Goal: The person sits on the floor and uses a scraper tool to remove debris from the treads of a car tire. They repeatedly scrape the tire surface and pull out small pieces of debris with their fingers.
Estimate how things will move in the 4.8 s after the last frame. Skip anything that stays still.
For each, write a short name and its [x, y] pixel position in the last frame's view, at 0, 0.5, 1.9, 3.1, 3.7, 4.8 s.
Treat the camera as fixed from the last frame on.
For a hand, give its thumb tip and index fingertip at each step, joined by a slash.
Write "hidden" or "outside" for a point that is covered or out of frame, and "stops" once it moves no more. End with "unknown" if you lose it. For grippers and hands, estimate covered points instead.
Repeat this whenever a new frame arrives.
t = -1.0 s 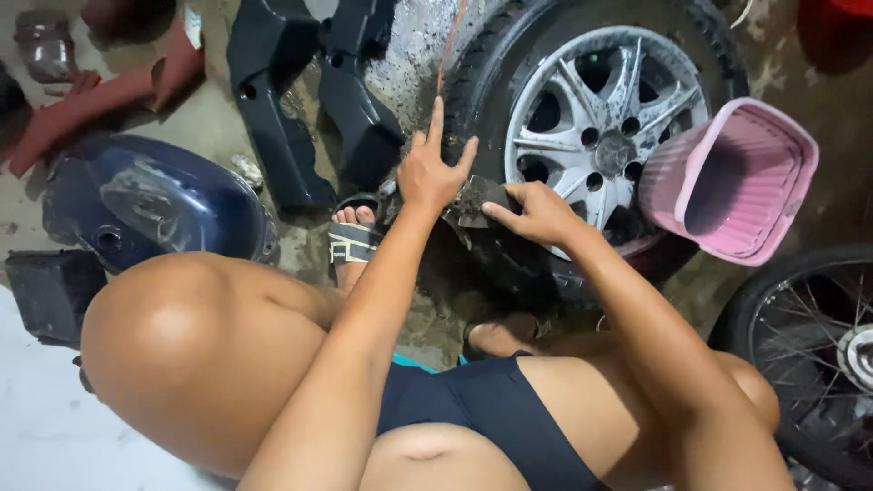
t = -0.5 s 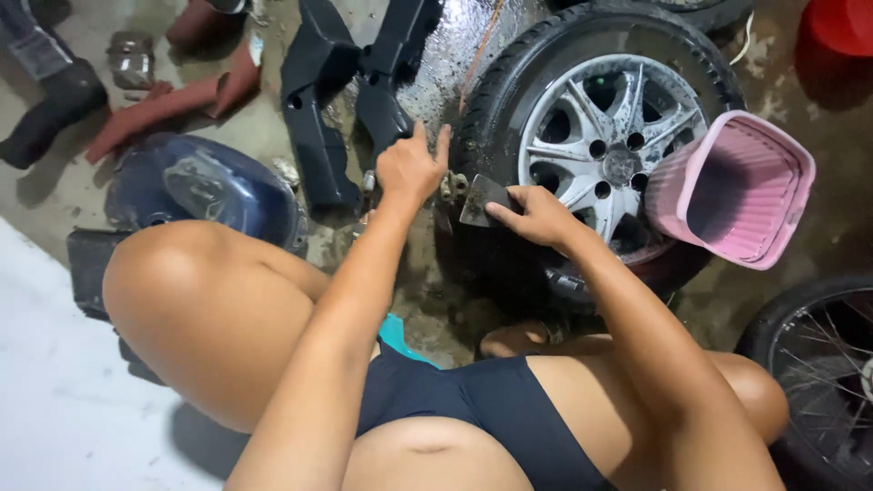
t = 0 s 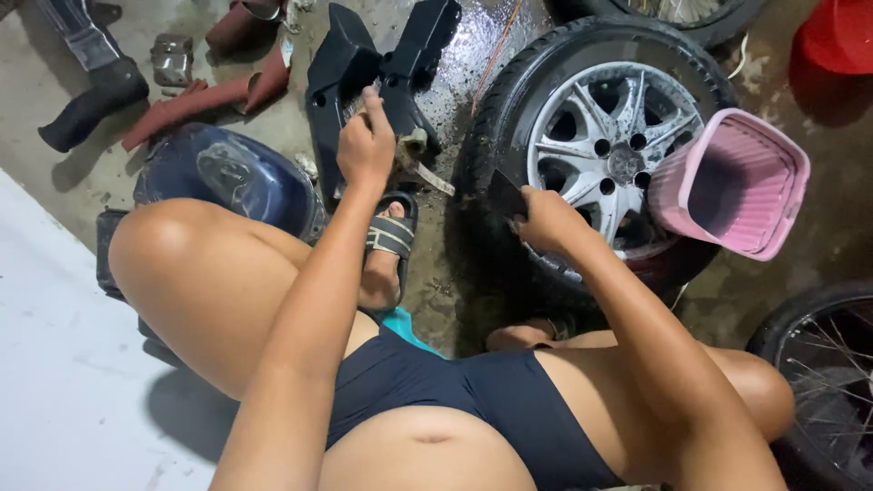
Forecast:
metal scraper with green handle: [509, 198] [507, 199] [530, 194] [538, 215] [530, 192] [527, 186]
dirty metal bracket: [405, 153] [411, 158] [463, 203] [466, 187] [471, 188] [466, 193]
left hand: [372, 94]/[390, 106] [364, 98]/[408, 106] [468, 148]/[451, 146] [500, 134]/[473, 110] stops
right hand: [518, 222]/[520, 215] [511, 218]/[520, 196] [531, 207]/[536, 216] [531, 237]/[549, 189] [524, 214]/[536, 165] [522, 206]/[524, 154]

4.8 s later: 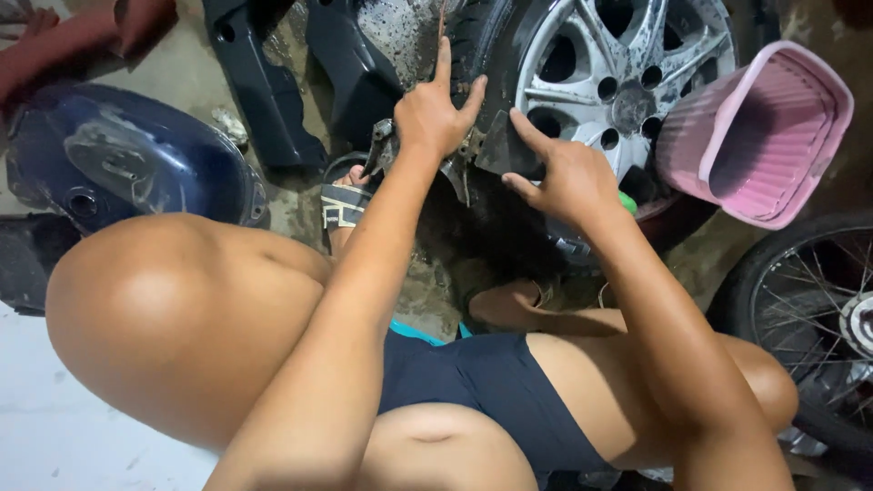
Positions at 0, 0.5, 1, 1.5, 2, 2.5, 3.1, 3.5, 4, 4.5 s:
metal scraper with green handle: [516, 154] [513, 155] [507, 151] [508, 155] [504, 151] [504, 155] [506, 153] [505, 152] [492, 172] [485, 205]
dirty metal bracket: [439, 155] [442, 156] [440, 156] [440, 159] [440, 161] [441, 165] [442, 161] [444, 162] [427, 179] [416, 201]
left hand: [483, 81]/[444, 35] [481, 81]/[443, 36] [484, 80]/[444, 36] [483, 79]/[444, 35] [484, 82]/[444, 37] [482, 86]/[443, 44] [486, 81]/[447, 40] [486, 80]/[444, 45] [465, 94]/[421, 75] [460, 126]/[413, 107]
right hand: [509, 180]/[512, 111] [510, 187]/[510, 119] [505, 180]/[504, 115] [505, 185]/[503, 115] [504, 181]/[494, 114] [500, 179]/[489, 116] [497, 174]/[489, 115] [497, 177]/[492, 112] [484, 200]/[479, 130] [472, 232]/[471, 164]

